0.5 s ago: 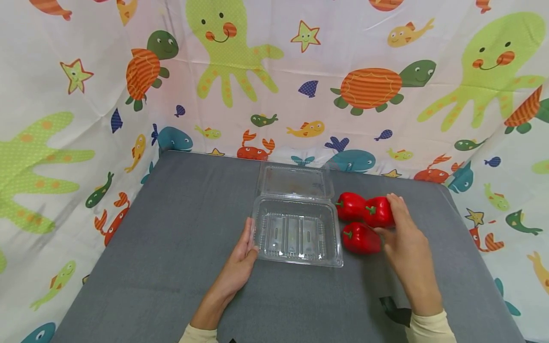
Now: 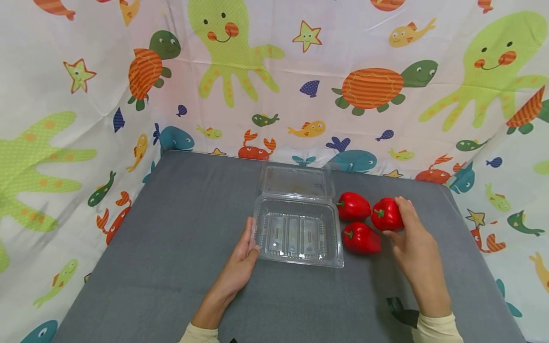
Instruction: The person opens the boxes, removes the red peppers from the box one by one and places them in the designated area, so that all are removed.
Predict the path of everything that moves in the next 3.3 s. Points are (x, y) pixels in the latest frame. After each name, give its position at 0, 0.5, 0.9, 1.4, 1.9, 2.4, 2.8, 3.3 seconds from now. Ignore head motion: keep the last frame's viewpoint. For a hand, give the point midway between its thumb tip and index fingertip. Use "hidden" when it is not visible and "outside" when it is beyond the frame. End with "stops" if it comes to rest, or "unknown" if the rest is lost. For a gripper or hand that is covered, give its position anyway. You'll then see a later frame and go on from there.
red bell pepper: (388, 215) (392, 220) (395, 225) (397, 228) (400, 233) (398, 237) stops
right hand: (391, 215) (394, 220) (397, 226) (398, 229) (401, 233) (398, 236) stops

